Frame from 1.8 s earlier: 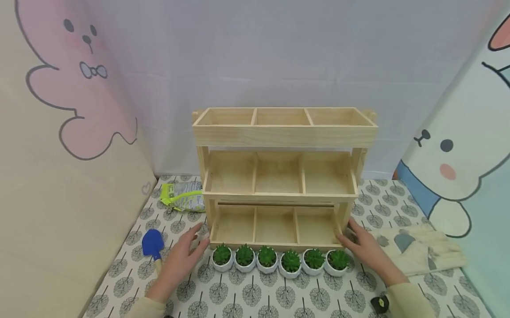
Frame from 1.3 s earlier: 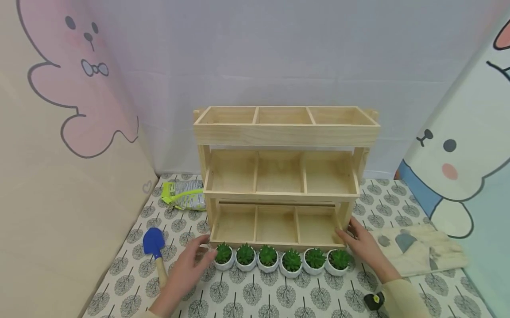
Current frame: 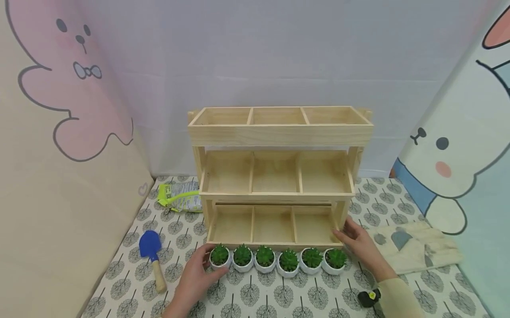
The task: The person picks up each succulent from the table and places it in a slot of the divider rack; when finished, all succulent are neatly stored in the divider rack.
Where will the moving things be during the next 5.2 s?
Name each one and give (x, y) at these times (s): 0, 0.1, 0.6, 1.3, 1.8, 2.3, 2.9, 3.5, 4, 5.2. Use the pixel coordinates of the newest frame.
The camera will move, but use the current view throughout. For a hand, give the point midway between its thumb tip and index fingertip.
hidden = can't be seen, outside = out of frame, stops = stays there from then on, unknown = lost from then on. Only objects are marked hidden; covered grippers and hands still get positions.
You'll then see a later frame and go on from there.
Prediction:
green succulent in white pot: (220, 257) (220, 257) (220, 257) (220, 258) (218, 258) (218, 257) (221, 245) (223, 233) (227, 227) (234, 225)
left hand: (222, 256) (221, 257) (222, 257) (222, 258) (220, 259) (219, 257) (220, 245) (221, 233) (227, 227) (233, 225)

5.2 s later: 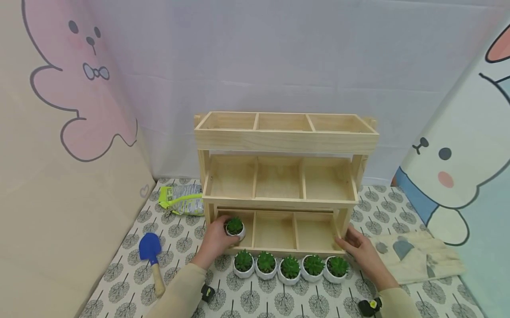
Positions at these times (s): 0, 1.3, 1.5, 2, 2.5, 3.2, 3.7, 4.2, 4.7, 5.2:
left hand: (235, 229) (230, 228) (229, 228) (228, 232) (227, 240) (236, 256) (241, 259) (244, 264) stops

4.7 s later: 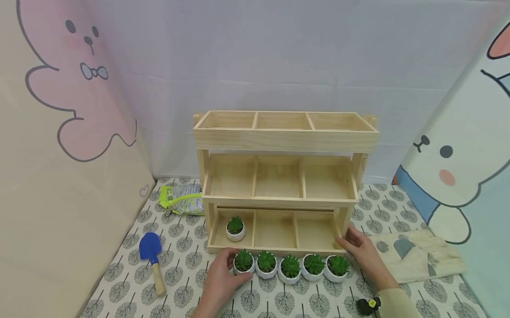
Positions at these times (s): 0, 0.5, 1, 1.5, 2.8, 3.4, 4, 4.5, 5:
green succulent in white pot: (244, 262) (242, 264) (241, 265) (240, 266) (242, 245) (252, 235) (263, 233) (270, 230) (275, 229)
left hand: (245, 264) (244, 265) (242, 266) (240, 266) (241, 246) (251, 236) (261, 233) (269, 231) (275, 229)

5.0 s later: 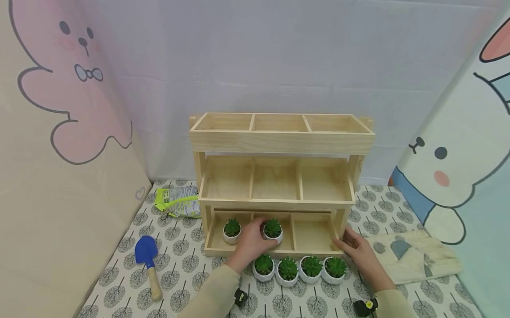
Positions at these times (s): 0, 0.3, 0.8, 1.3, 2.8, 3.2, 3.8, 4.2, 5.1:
left hand: (272, 231) (274, 230) (275, 232) (274, 232) (269, 235) (266, 241) (263, 252) (261, 258) (265, 266)

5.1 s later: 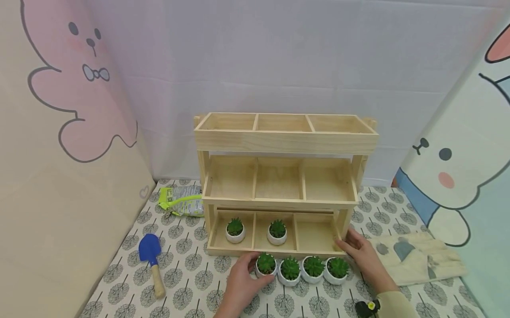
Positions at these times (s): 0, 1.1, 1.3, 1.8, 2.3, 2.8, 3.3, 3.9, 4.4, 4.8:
green succulent in white pot: (266, 266) (265, 266) (265, 267) (265, 268) (265, 267) (264, 263) (265, 259) (268, 252) (277, 244) (288, 238)
left hand: (267, 265) (267, 268) (267, 268) (267, 269) (267, 268) (266, 265) (267, 259) (269, 253) (278, 243) (288, 238)

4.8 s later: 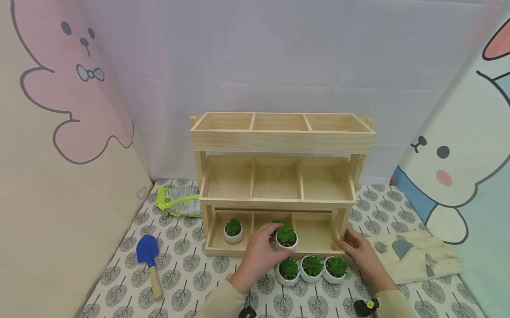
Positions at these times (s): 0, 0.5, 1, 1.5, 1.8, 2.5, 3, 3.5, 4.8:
green succulent in white pot: (286, 238) (299, 235) (307, 234) (313, 233) (316, 233) (321, 234) (320, 234) stops
left hand: (287, 238) (300, 235) (307, 235) (314, 233) (317, 234) (321, 236) (320, 235) (318, 232) (310, 235)

